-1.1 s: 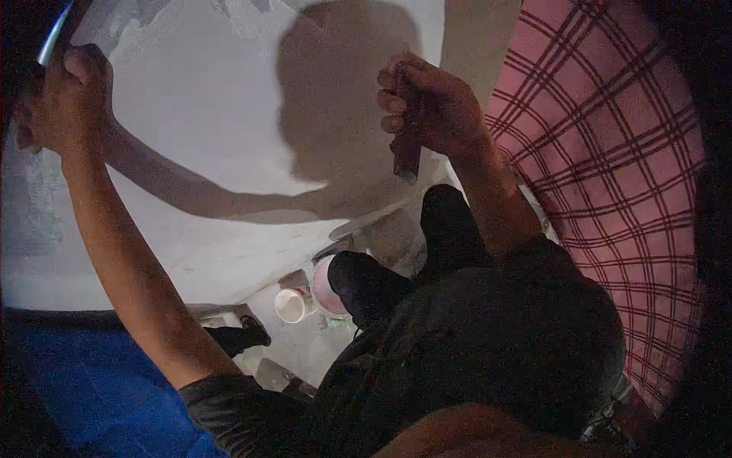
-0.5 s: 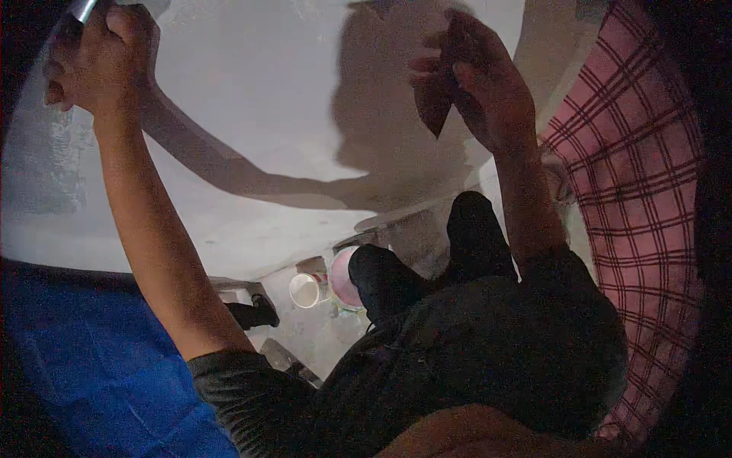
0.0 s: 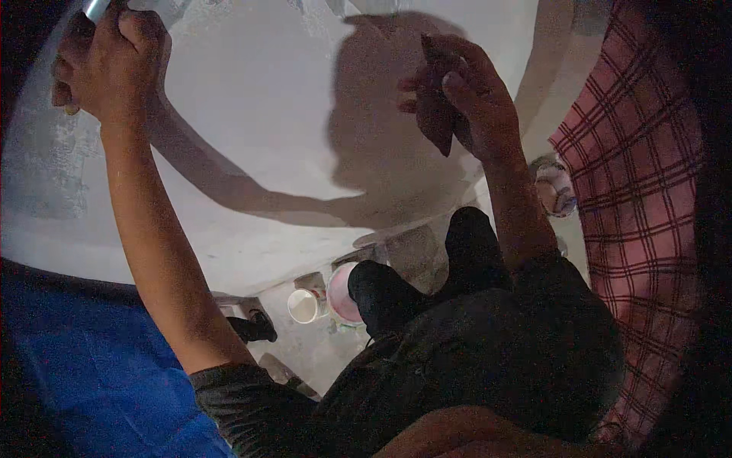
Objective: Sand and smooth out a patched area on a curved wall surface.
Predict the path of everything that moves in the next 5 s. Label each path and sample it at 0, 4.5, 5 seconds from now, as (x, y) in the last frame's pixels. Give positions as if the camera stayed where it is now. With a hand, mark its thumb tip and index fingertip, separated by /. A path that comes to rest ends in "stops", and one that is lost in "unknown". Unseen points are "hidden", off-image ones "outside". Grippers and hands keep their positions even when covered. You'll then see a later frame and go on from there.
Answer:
folded dark sandpaper: (436, 97) (337, 34) (333, 52)
right hand: (446, 76)/(421, 43) (328, 49)/(326, 42) (329, 55)/(324, 51)

